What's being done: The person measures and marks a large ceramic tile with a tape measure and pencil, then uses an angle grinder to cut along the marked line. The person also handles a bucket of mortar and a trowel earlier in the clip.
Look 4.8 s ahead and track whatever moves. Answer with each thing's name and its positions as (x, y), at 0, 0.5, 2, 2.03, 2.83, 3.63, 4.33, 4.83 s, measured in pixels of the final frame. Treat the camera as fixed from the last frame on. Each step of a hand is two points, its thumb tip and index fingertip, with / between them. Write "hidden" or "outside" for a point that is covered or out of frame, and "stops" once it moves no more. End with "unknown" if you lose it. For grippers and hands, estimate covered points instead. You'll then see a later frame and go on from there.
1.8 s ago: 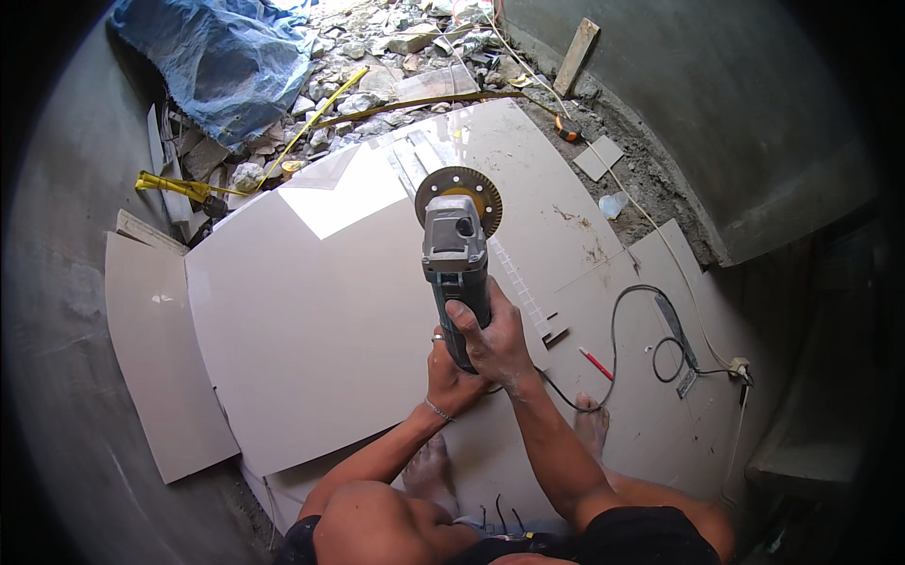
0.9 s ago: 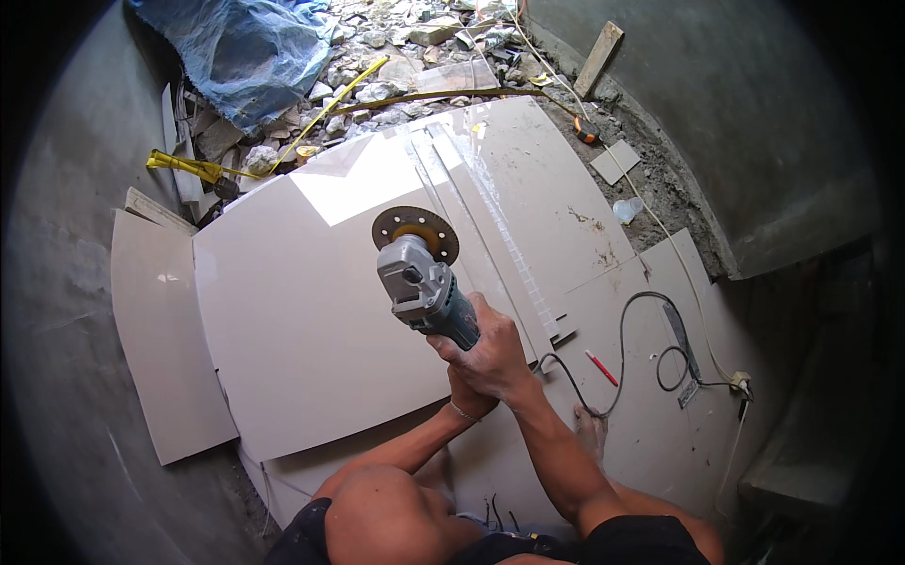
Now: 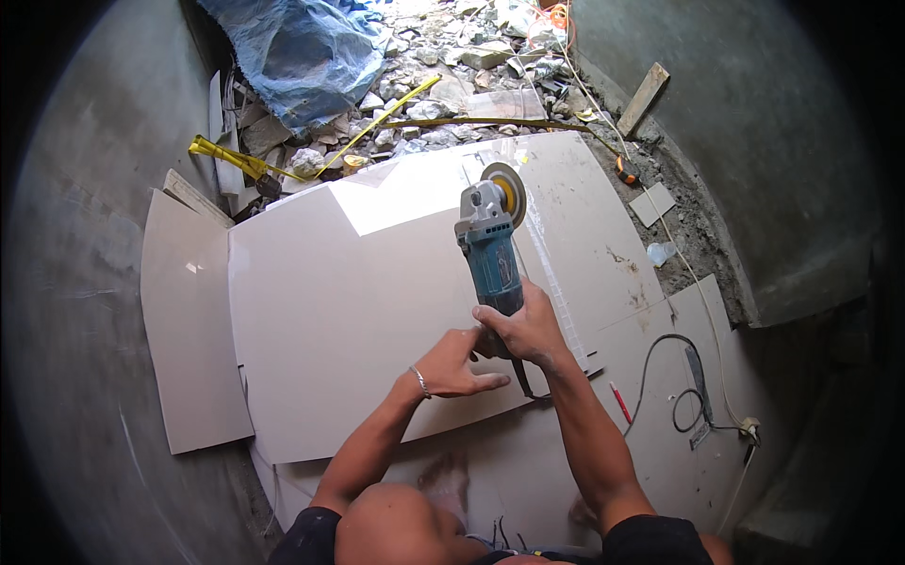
teal corded angle grinder: (491, 254) (409, 171) (396, 165) stops
left hand: (499, 366)/(493, 338) (426, 183)/(418, 193) (408, 175)/(402, 188) stops
right hand: (477, 311)/(491, 297) (405, 225)/(426, 218) (391, 214)/(405, 206) stops

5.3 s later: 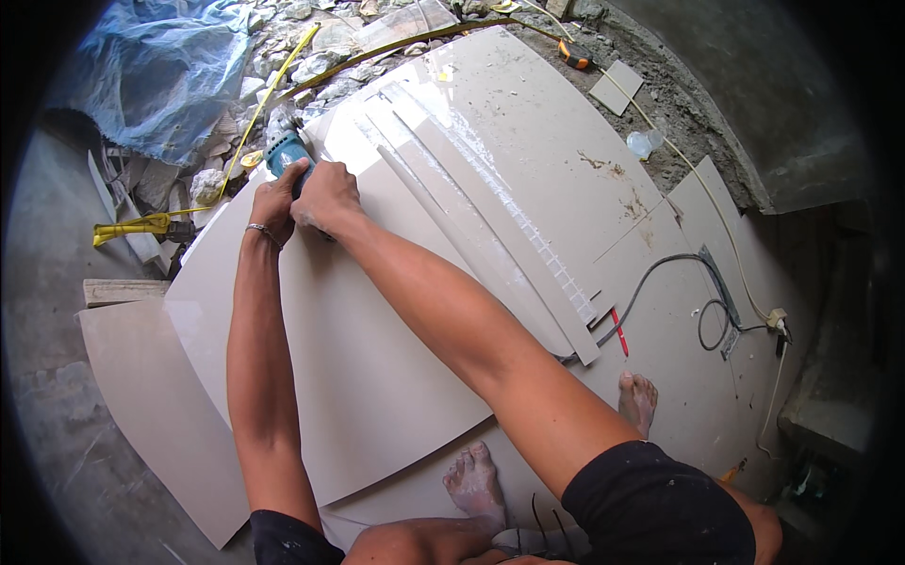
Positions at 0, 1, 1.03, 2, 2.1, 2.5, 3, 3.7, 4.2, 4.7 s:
teal corded angle grinder: (287, 151) (290, 158) (291, 158) (295, 166) (295, 165) (297, 168) (300, 173) (303, 177) (305, 180) (306, 184)
left hand: (304, 160)/(306, 174) (308, 166)/(311, 181) (309, 167)/(311, 183) (313, 173)/(316, 186) (314, 173)/(317, 187) (316, 176)/(318, 190) (317, 180)/(321, 195) (320, 185)/(323, 199) (323, 188)/(325, 203) (325, 192)/(328, 207)
right hand: (300, 211)/(318, 190) (306, 219)/(324, 196) (306, 220)/(324, 197) (312, 228)/(327, 206) unknown

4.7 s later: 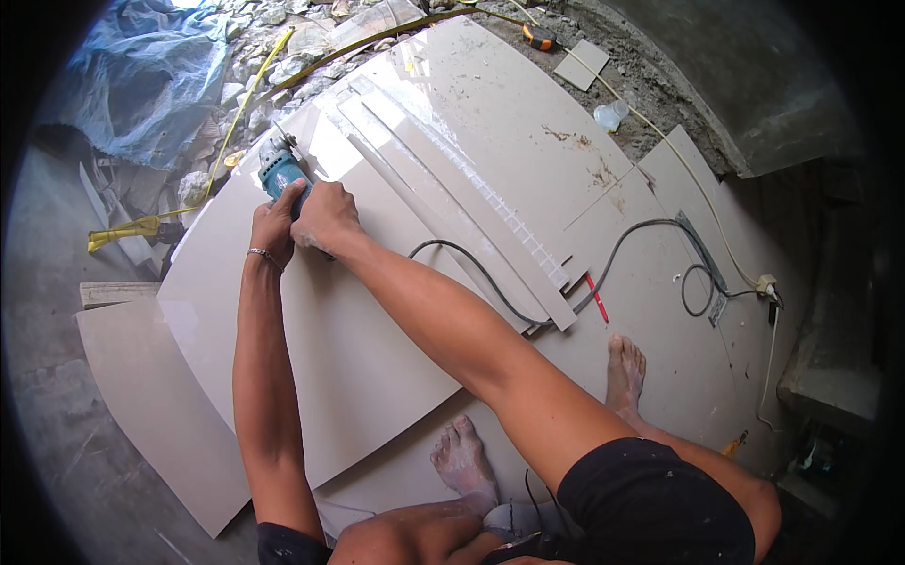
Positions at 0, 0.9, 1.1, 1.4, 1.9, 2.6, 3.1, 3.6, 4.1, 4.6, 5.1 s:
teal corded angle grinder: (283, 174) (286, 179) (285, 177) (286, 178) (288, 182) (293, 188) (297, 193) (296, 193) (299, 200) (304, 205) (307, 209)
left hand: (300, 179)/(304, 195) (304, 186)/(308, 200) (303, 185)/(306, 199) (304, 186)/(308, 200) (308, 191)/(311, 204) (314, 197)/(316, 210) (318, 203)/(319, 214) (317, 202)/(319, 214) (321, 208)/(323, 219) (325, 214)/(328, 225) (327, 217)/(329, 229)

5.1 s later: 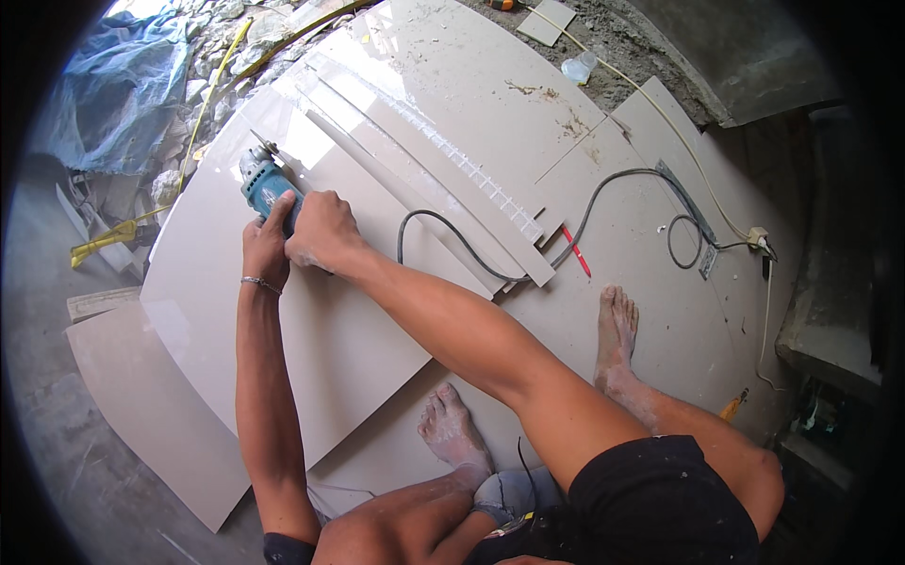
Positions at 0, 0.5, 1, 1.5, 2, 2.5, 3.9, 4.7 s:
teal corded angle grinder: (269, 188) (271, 191) (272, 193) (276, 198) (281, 203) (283, 204) (295, 224) (302, 229)
left hand: (288, 193)/(294, 205) (292, 198)/(298, 210) (292, 198)/(299, 210) (298, 204)/(304, 215) (302, 210)/(308, 222) (303, 211)/(308, 223) (316, 229)/(321, 237) (326, 235)/(331, 245)
right hand: (301, 251)/(313, 227) (304, 256)/(316, 232) (304, 256)/(317, 233) (311, 259)/(324, 241) (317, 264)/(329, 248) (320, 265)/(329, 250) (334, 287)/(343, 266) (339, 287)/(355, 268)

